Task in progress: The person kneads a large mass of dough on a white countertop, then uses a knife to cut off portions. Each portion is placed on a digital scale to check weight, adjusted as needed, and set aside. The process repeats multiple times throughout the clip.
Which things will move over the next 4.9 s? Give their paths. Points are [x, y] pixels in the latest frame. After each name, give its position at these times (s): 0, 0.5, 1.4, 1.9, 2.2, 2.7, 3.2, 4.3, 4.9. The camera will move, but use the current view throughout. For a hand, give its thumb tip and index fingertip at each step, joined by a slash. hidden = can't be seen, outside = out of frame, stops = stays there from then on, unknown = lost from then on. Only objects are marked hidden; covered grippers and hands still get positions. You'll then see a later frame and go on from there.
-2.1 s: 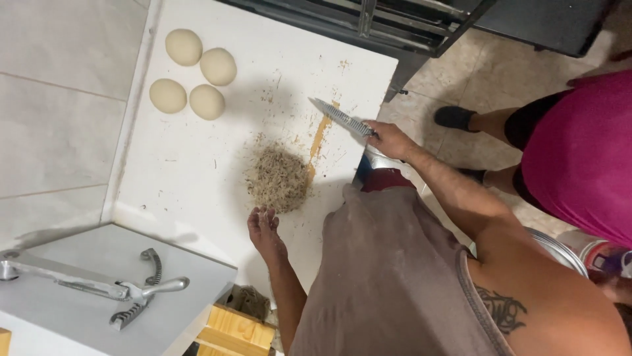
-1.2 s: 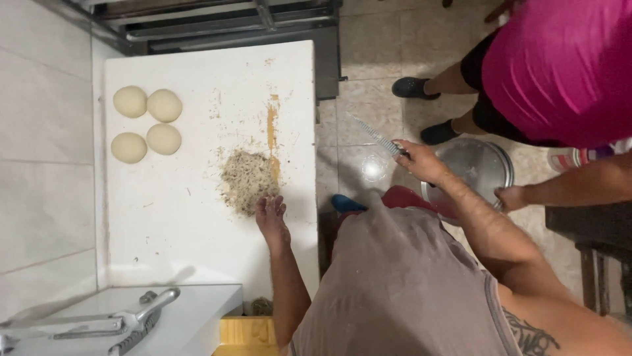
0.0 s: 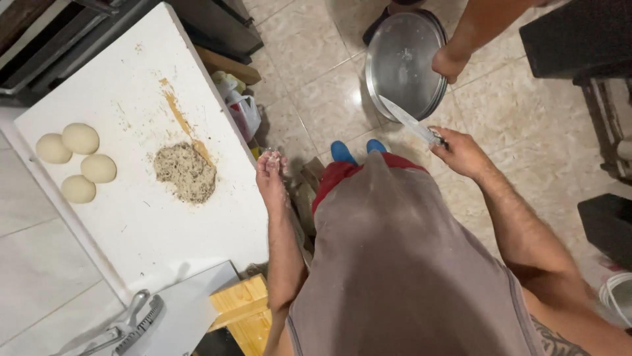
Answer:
knife with ridged blade and black handle: [419, 128] [498, 218] [598, 163] outside outside outside outside outside outside
left hand: [273, 159]/[269, 153] [283, 143]/[285, 141] [492, 34]/[487, 34] outside outside outside outside outside outside
right hand: [429, 149]/[426, 130] [494, 230]/[511, 226] [598, 163]/[595, 167] outside outside outside outside outside outside

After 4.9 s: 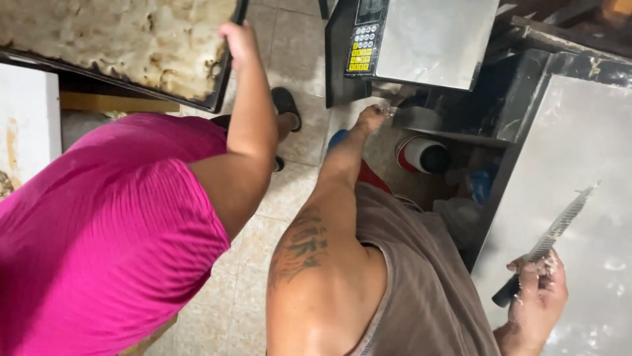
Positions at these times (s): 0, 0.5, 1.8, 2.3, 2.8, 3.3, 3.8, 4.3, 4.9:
knife with ridged blade and black handle: [546, 242] [549, 249] [548, 256] [542, 258] [539, 250] [482, 130] [440, 60] [418, 90] [386, 184]
digital scale with steel platter: [423, 42] [423, 42] [423, 42] [423, 42] [423, 42] [423, 32] [420, 34] [403, 59] [373, 142]
left hand: [390, 111]/[383, 112] [393, 113]/[386, 114] [388, 103]/[381, 101] [387, 103]/[387, 102] [400, 86]/[395, 84] [404, 82]/[399, 82] [407, 104]/[400, 93] [392, 120]/[395, 118] [375, 192]/[378, 186]
right hand: [528, 259]/[539, 244] [533, 267]/[538, 253] [529, 275]/[539, 260] [522, 276]/[534, 261] [525, 259]/[538, 242] [467, 155]/[481, 133] [433, 73]/[449, 52] [416, 111]/[428, 91] [384, 204]/[398, 189]

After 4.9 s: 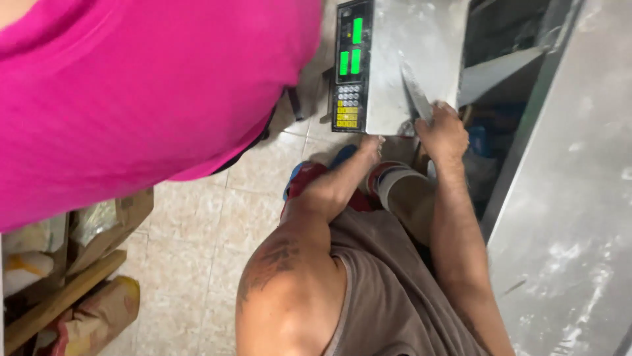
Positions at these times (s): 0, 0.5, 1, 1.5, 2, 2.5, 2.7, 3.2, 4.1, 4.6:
knife with ridged blade and black handle: [420, 101] [388, 191] [326, 259] [248, 300] [183, 330] [201, 332] [173, 336] [99, 314] outside outside
digital scale with steel platter: [400, 65] [362, 169] [309, 227] [236, 263] [172, 299] [147, 311] [131, 309] [71, 344] stops
dark wooden stool: [328, 99] [308, 169] [263, 208] [217, 242] [191, 243] [163, 245] [163, 245] [163, 245] hidden hidden
left hand: [385, 136]/[387, 131] [359, 206]/[356, 195] [295, 241]/[300, 239] [246, 261]/[251, 257] [214, 306]/[217, 301] [110, 288]/[124, 280] [50, 255]/[61, 248] [21, 218]/[30, 204] outside outside
right hand: [418, 121]/[431, 108] [374, 204]/[399, 189] [315, 278]/[333, 264] [239, 318]/[260, 298] [186, 350]/[191, 324] [188, 349]/[207, 328] [157, 353]/[181, 335] [79, 326]/[110, 302] outside outside

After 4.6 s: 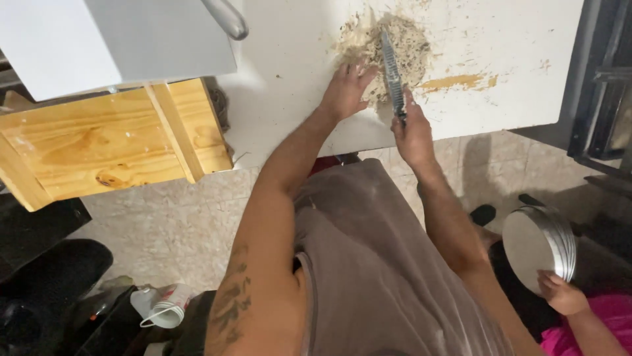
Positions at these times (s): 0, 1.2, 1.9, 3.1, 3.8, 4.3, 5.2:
knife with ridged blade and black handle: [394, 84] [357, 65] [403, 113] [316, 174] [288, 208] [286, 229] [346, 350]
portion of seeded dough: hidden hidden [336, 61] [334, 340] [345, 351] [348, 348] outside
left hand: [368, 104]/[375, 69] [341, 103]/[334, 77] [340, 91]/[338, 61] [344, 343]/outside [350, 355]/outside [377, 347]/outside [355, 334]/[358, 353]
right hand: [395, 119]/[406, 89] [364, 112]/[362, 85] [421, 150]/[417, 125] [343, 169]/[318, 169] [306, 196]/[285, 203] [301, 218]/[281, 222] [343, 331]/[338, 344]

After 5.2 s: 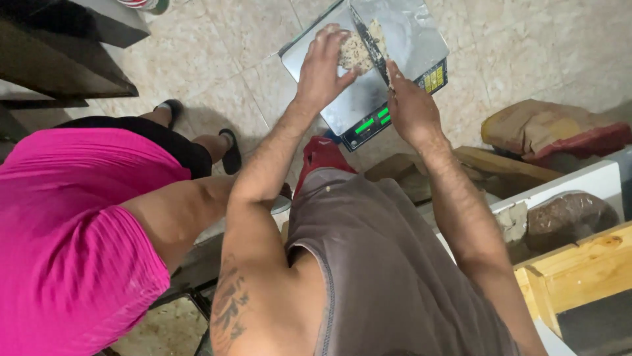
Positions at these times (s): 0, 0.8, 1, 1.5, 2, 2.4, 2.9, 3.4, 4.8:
knife with ridged blade and black handle: [374, 51] [359, 81] [362, 90] [441, 164] [477, 185] [481, 195] [474, 185] [469, 225] [410, 314]
portion of seeded dough: [359, 49] [364, 55] [372, 45] stops
small scrap of seeded dough: hidden hidden [342, 71] [318, 60] [342, 37] [344, 40] [345, 49] [435, 136] hidden
left hand: [358, 70]/[345, 35] [345, 87]/[338, 59] [342, 86]/[336, 60] [316, 74]/[309, 46] [335, 17]/[337, 19] [338, 13]/[349, 13] [347, 28]/[349, 32] [446, 133]/[448, 134] [366, 70]/[376, 16]
right hand: [390, 97]/[390, 62] [375, 119]/[363, 87] [384, 127]/[372, 97] [440, 192]/[449, 162] [472, 203]/[483, 177] [476, 211]/[491, 189] [467, 200]/[483, 178] [443, 245]/[453, 236] [400, 316]/[397, 315]

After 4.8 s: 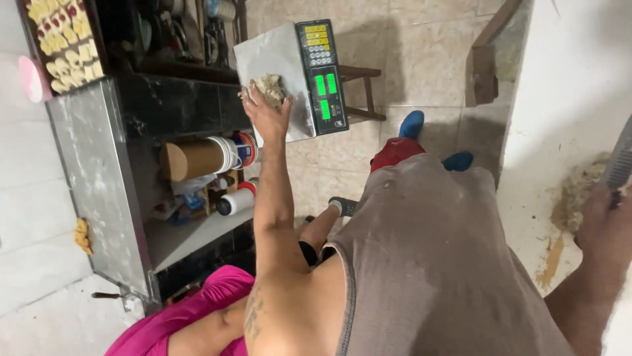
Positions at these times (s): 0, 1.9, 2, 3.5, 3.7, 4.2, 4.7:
knife with ridged blade and black handle: [619, 168] [624, 281] [620, 274] [594, 182] [547, 206] [537, 257] [556, 260]
right hand: [602, 184]/[608, 186] [590, 293]/[623, 292] [584, 289]/[620, 288] [531, 199]/[574, 191] [506, 230]/[536, 215] [508, 271]/[535, 267] [526, 273]/[559, 268]

